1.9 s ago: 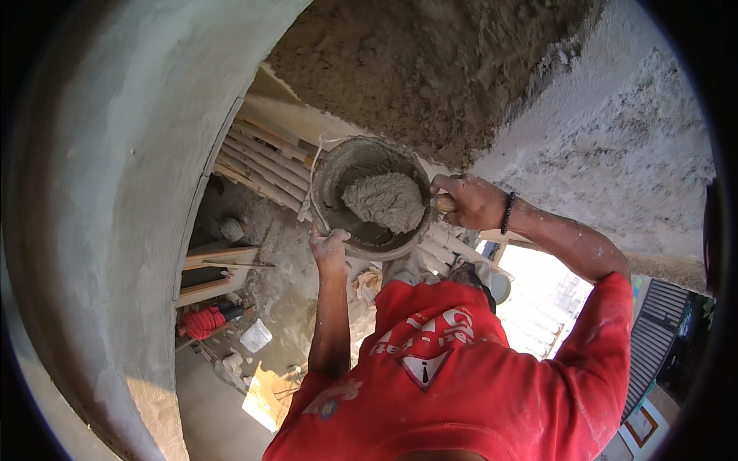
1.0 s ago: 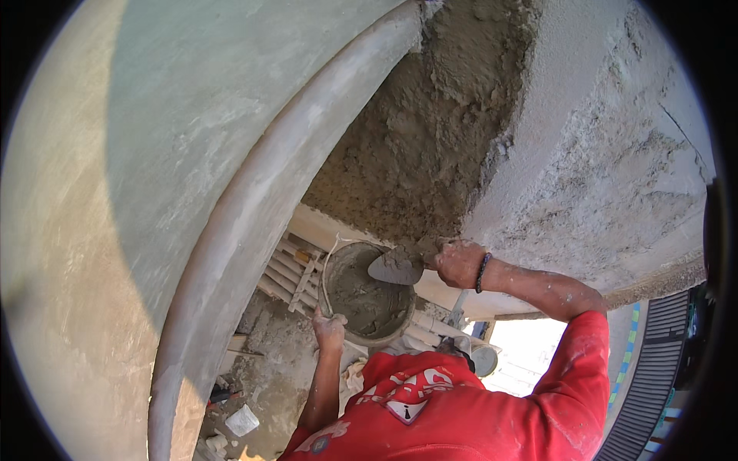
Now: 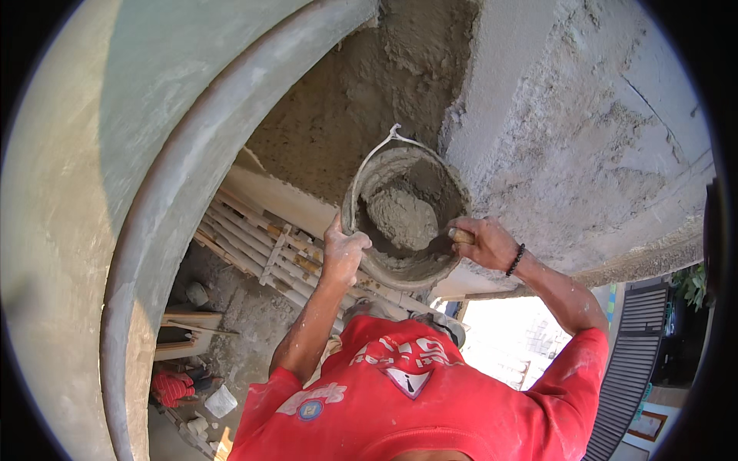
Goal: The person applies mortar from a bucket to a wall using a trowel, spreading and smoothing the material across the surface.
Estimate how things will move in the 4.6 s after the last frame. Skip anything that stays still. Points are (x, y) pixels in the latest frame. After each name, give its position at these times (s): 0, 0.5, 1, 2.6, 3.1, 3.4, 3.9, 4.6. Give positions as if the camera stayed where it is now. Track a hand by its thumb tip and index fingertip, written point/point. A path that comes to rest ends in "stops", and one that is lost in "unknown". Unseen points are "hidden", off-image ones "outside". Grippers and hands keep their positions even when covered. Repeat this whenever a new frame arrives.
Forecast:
mortar bucket with wire handle: (406, 216) (383, 212) (388, 223) (411, 221) (414, 224) (410, 226) (401, 212) (403, 212)
steel trowel with wooden handle: (421, 225) (458, 115) hidden (428, 236) (421, 258) (407, 247) (455, 172) hidden
left hand: (365, 243)/(363, 216) (347, 244)/(338, 213) (354, 252)/(347, 222) (367, 242)/(372, 214) (383, 243)/(382, 214) (380, 249)/(375, 219) (362, 239)/(356, 205) (364, 243)/(355, 209)
right hand: (458, 250)/(452, 230) (585, 161)/(562, 105) unknown

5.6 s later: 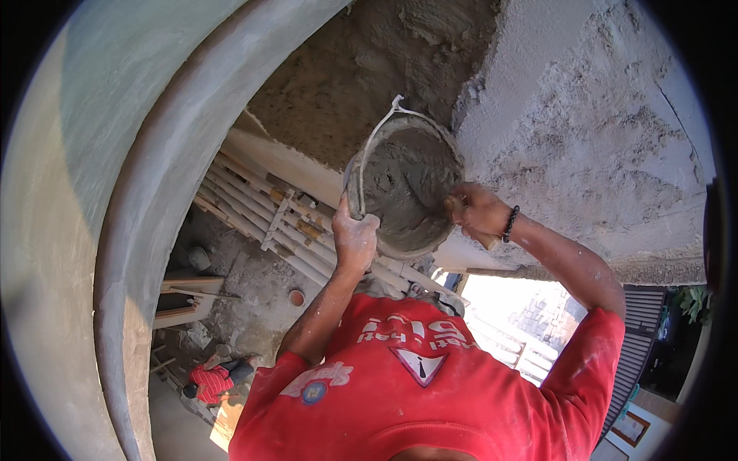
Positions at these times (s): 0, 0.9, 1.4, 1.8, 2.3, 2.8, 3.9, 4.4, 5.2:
mortar bucket with wire handle: (405, 187) (410, 193) (414, 193) (413, 192) (408, 191) (385, 187) (375, 210) (391, 202) (401, 210)
steel trowel with wooden handle: (436, 199) (445, 198) (460, 182) (443, 219) (423, 201) (426, 193) (453, 202) (427, 183) (410, 235)
left hand: (371, 220)/(365, 188) (364, 209)/(368, 177) (371, 209)/(372, 177) (378, 208)/(378, 174) (367, 214)/(365, 178) (347, 217)/(340, 184) (341, 239)/(333, 211) (360, 228)/(356, 196) (366, 228)/(366, 197)
right hand: (457, 218)/(451, 203) (481, 221)/(470, 201) (490, 202)/(489, 195) (462, 228)/(465, 222) (453, 224)/(458, 214) (467, 219)/(470, 204) (486, 225)/(487, 215) (446, 197)/(441, 186) (441, 249)/(431, 231)

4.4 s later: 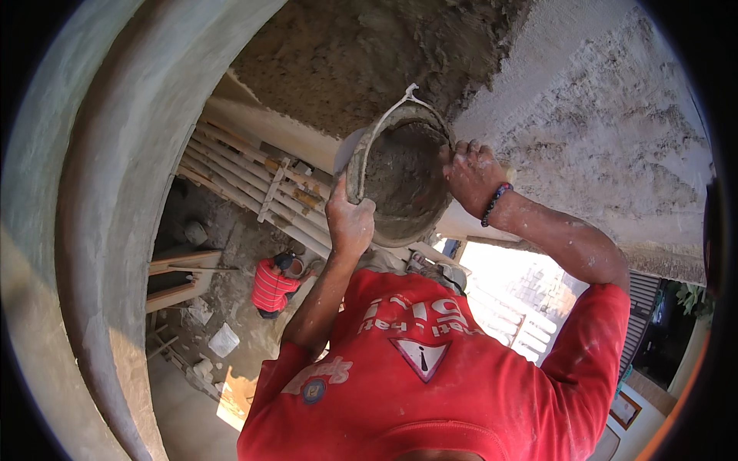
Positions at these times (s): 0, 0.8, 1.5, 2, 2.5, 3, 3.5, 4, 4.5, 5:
mortar bucket with wire handle: (400, 175) (411, 185) (427, 192) (423, 219) (412, 239) (436, 243) (439, 245) (430, 242) (434, 242) (444, 247)
steel trowel with wooden handle: (438, 156) (419, 212) (451, 203) (470, 237) (443, 308) (443, 295) (446, 285) (446, 294) (440, 282) (451, 257)
left hand: (366, 204)/(361, 169) (373, 205)/(372, 170) (385, 204)/(389, 176) (396, 221)/(394, 194) (395, 229)/(396, 214) (423, 233)/(427, 220) (427, 235)/(431, 223) (414, 232)/(417, 223) (419, 234)/(423, 225) (427, 238)/(432, 229)
right hand: (459, 171)/(453, 159) (454, 227)/(442, 208) (476, 228)/(469, 211) (465, 270)/(470, 263) (430, 315)/(432, 318) (434, 299)/(437, 302) (429, 291)/(434, 293) (433, 300)/(439, 302) (427, 292)/(433, 292) (450, 259)/(451, 260)

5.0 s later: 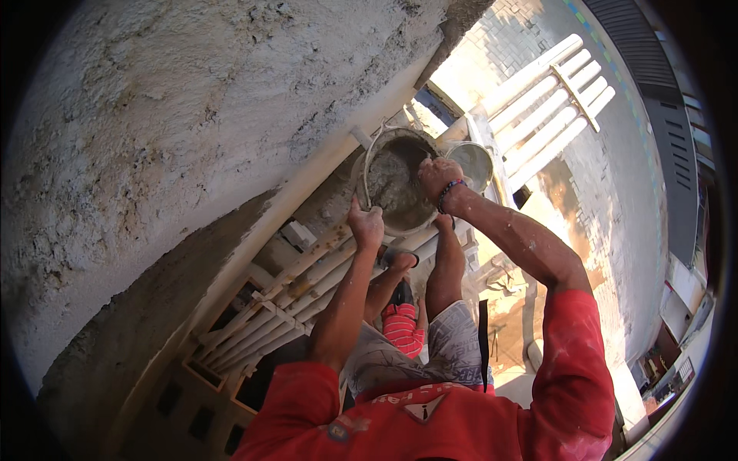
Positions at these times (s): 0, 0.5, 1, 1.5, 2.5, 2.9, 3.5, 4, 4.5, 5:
mortar bucket with wire handle: (400, 181) (389, 221) (342, 253) (314, 248) (332, 352) (277, 354) (237, 376) (262, 389) (246, 364) (231, 393)
steel trowel with wooden handle: (422, 175) (419, 210) (353, 274) (320, 241) (345, 339) (265, 370) (236, 358) (305, 347) (290, 372) (249, 365)
left hand: (375, 210)/(364, 193) (353, 251)/(341, 222) (318, 306)/(292, 276) (292, 314)/(260, 279) (304, 393)/(260, 344) (263, 387)/(217, 348) (252, 406)/(210, 375) (279, 412)/(234, 387) (278, 402)/(246, 381) (264, 420)/(229, 400)
right hand: (424, 181)/(427, 177) (445, 220)/(447, 218) (383, 284)/(384, 285) (386, 282)/(373, 258) (433, 345)/(421, 301) (313, 385)/(310, 359) (240, 361)/(244, 323) (360, 377)/(348, 336) (320, 385)/(325, 353) (255, 367)/(249, 336)

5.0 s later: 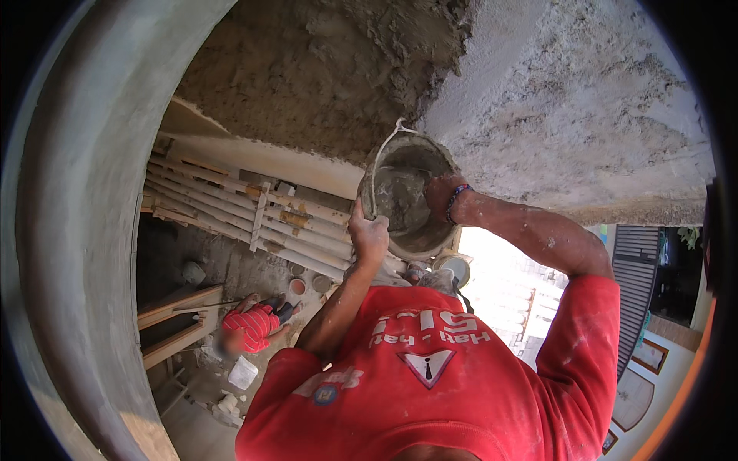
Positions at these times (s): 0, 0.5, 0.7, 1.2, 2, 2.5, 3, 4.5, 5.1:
steel trowel with wooden handle: (415, 201) (422, 232) (408, 191) (423, 223) (427, 201) (436, 210) (423, 220) (432, 175) (437, 164)
right hand: (440, 205)/(442, 198) (427, 237)/(432, 241) (433, 217)/(437, 210) (447, 233)/(449, 226) (439, 208)/(443, 208) (449, 219)/(451, 212) (442, 229)/(450, 228) (451, 192)/(449, 186) (452, 178)/(456, 172)

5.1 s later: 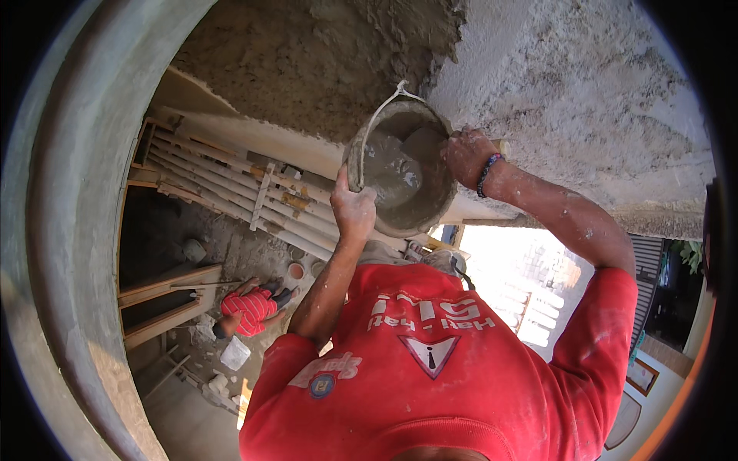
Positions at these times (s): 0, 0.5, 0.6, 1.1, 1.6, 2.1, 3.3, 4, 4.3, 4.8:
mortar bucket with wire handle: (401, 168) (388, 163) (384, 158) (346, 153) (337, 173) (358, 165) (341, 167) (390, 154) (401, 148) (382, 133)
steel trowel with wooden handle: (434, 150) (394, 172) (394, 167) (377, 148) outside (407, 138) (370, 50) (434, 119) (433, 145) (391, 124)
left hand: (367, 191)/(361, 161) (354, 197)/(340, 164) (349, 195)/(333, 161) (313, 200)/(292, 172) (311, 222)/(287, 196) (324, 202)/(307, 172) (306, 207)/(283, 175) (353, 187)/(340, 149) (366, 176)/(342, 132) (341, 182)/(315, 141)
right hand: (448, 165)/(452, 160) (426, 190)/(432, 180) (428, 182)/(435, 173) (441, 161)/(427, 126) outside (450, 135)/(445, 128) (460, 27)/(454, 10) (473, 132)/(469, 127) (461, 158)/(454, 152) (454, 140)/(440, 111)

